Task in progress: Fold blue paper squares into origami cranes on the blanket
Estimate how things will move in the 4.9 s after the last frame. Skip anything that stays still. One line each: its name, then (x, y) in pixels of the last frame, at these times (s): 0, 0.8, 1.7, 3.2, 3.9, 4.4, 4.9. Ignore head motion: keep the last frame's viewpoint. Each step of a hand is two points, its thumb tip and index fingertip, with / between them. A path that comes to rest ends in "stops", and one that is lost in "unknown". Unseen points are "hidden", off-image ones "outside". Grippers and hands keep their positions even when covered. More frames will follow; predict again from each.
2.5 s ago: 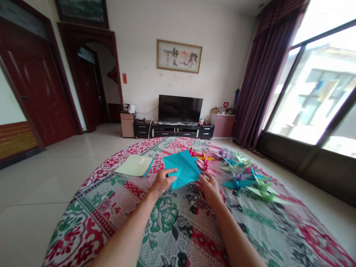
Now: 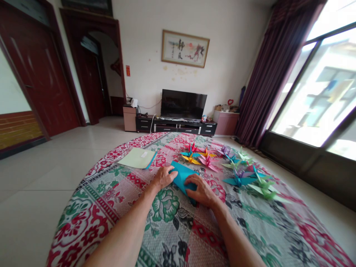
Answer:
left hand: (176, 172)/(177, 173) (175, 168)/(176, 169) (178, 168)/(181, 168) (181, 174)/(183, 175) (182, 179)/(183, 172) stops
right hand: (188, 191)/(184, 185) (186, 185)/(181, 187) (182, 192)/(182, 180) (187, 189)/(187, 176) (186, 190)/(190, 175) (184, 196)/(190, 175) (184, 200)/(190, 174)

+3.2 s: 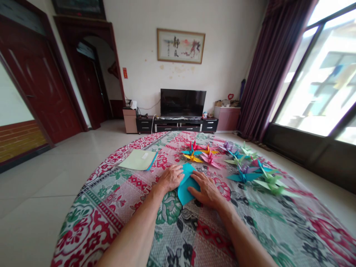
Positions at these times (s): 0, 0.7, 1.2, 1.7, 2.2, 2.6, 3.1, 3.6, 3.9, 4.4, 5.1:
blue paper square: (187, 183) (188, 182) (189, 182) (189, 182) (189, 178) (188, 174) stops
left hand: (183, 174)/(185, 175) (184, 179)/(185, 171) (184, 177)/(183, 171) (183, 178)/(182, 170) (184, 177)/(182, 166) (185, 175)/(183, 172) (184, 176)/(183, 173) (183, 178)/(182, 171) (183, 180)/(182, 171) (184, 180)/(182, 170) (184, 178)/(184, 174)
right hand: (189, 188)/(190, 175) (189, 190)/(192, 174) (187, 196)/(193, 174) (187, 200)/(193, 172) (189, 195)/(192, 172) (190, 190)/(190, 179) (193, 192)/(184, 193) (195, 194)/(185, 196) (198, 192)/(187, 193) (195, 198)/(185, 196) (193, 197)/(183, 195)

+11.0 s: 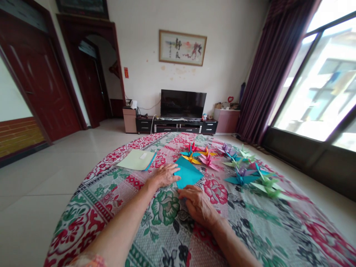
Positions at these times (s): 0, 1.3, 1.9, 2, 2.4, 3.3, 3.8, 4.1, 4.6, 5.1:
blue paper square: (186, 173) (185, 173) (184, 178) (184, 177) (182, 178) (177, 181) stops
left hand: (180, 178)/(180, 169) (168, 161)/(171, 158) (176, 177)/(179, 173) (175, 178)/(179, 174) (174, 177)/(176, 174) (176, 175)/(176, 172) stops
right hand: (189, 201)/(178, 201) (190, 201)/(179, 200) (178, 209)/(165, 205) (184, 200)/(172, 195) (195, 187)/(192, 179) (197, 165)/(197, 162) (197, 163)/(196, 165) (196, 160)/(196, 163) (195, 159)/(195, 163) (193, 159)/(194, 163)

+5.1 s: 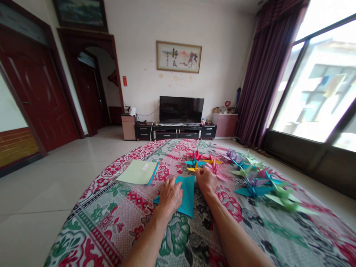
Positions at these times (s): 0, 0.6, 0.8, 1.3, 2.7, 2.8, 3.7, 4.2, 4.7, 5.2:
blue paper square: (185, 196) (185, 195) (185, 195) (185, 195) (195, 203) (194, 203) (191, 205) (190, 205) (197, 204) (197, 204)
left hand: (182, 189)/(182, 184) (182, 189)/(183, 183) (182, 189)/(182, 184) (182, 189)/(182, 183) (182, 196)/(188, 195) (182, 197)/(188, 194) (169, 209)/(177, 189) (171, 205)/(180, 186) (183, 207)/(191, 204) (181, 204)/(189, 204)
right hand: (198, 169)/(199, 173) (198, 169)/(199, 171) (197, 170)/(198, 172) (197, 169)/(198, 172) (214, 193)/(212, 183) (208, 197)/(205, 189) (196, 213)/(193, 198) (196, 214)/(193, 198) (211, 234)/(199, 201) (217, 223)/(204, 207)

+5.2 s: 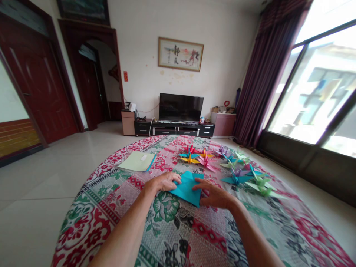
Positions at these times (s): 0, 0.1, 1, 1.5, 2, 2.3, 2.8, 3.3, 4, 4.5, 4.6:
blue paper square: (187, 188) (187, 187) (188, 182) stops
left hand: (174, 187)/(181, 188) (174, 187)/(181, 188) (177, 184)/(183, 183) (185, 190)/(188, 193) (186, 184)/(188, 177) (185, 185)/(189, 184) (185, 184)/(190, 184) (184, 183)/(186, 180) (182, 180)/(188, 182) stops
right hand: (203, 202)/(193, 190) (201, 200)/(192, 191) (197, 186)/(198, 192) (200, 182)/(197, 181) (197, 180)/(195, 176) stops

